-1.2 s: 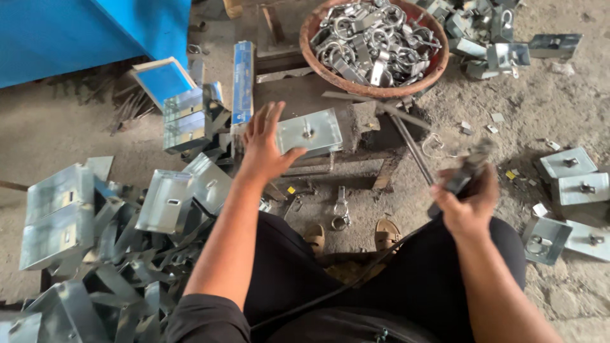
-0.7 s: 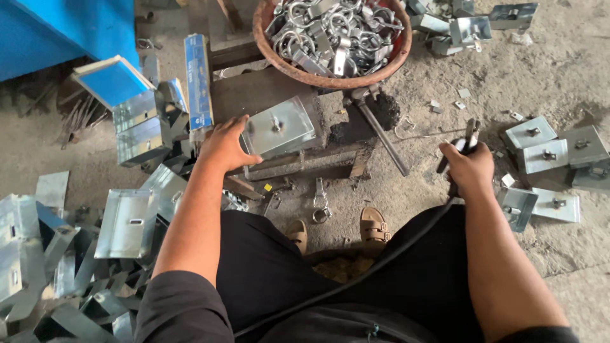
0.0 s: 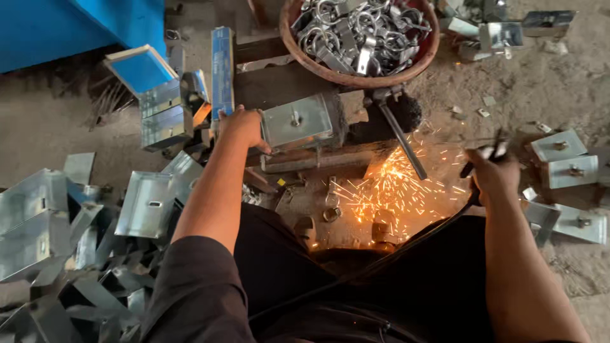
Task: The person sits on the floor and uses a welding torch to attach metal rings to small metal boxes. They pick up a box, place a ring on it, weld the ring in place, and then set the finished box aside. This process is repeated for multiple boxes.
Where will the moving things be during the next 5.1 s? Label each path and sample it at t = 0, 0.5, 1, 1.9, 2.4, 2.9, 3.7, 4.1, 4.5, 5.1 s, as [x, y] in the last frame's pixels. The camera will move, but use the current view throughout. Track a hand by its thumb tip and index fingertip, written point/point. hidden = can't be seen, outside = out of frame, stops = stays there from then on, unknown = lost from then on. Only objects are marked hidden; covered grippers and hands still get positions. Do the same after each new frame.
black welding electrode holder with rod: [490, 158] [448, 179] [420, 171] [418, 168] [418, 166] [421, 166] [421, 167] [445, 164] [348, 225] [264, 235]
left hand: [267, 155]/[258, 115] [268, 156]/[260, 109] [268, 157]/[260, 111] [264, 155]/[257, 110] [263, 155]/[257, 110] [265, 156]/[260, 109] [270, 153]/[264, 108] [272, 152]/[261, 106] [352, 189]/[349, 182] [366, 200]/[371, 188]
right hand: [471, 150]/[487, 155] [424, 189]/[445, 161] [399, 177]/[417, 157] [399, 175]/[412, 154] [398, 175]/[411, 152] [401, 175]/[416, 153] [400, 176]/[415, 153] [431, 167]/[446, 144] [338, 241]/[355, 205] [269, 255]/[265, 226]

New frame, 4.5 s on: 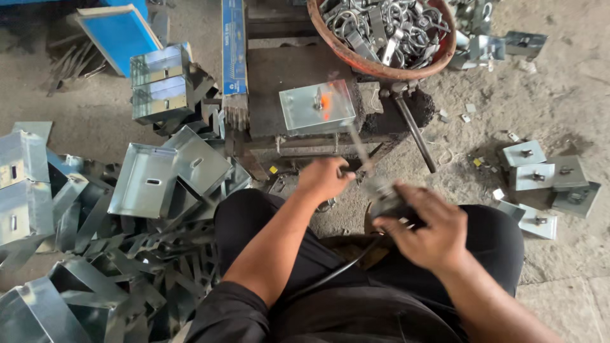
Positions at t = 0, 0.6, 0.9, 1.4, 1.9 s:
black welding electrode holder with rod: [391, 203] [299, 214] [296, 213] [298, 212] [300, 210]
left hand: [354, 178]/[346, 172] [358, 191]/[361, 180] [359, 189]/[363, 181] [357, 190]/[361, 183] [355, 191]/[358, 183]
right hand: [379, 218]/[399, 184] [302, 236]/[303, 204] [302, 232]/[298, 201] stops

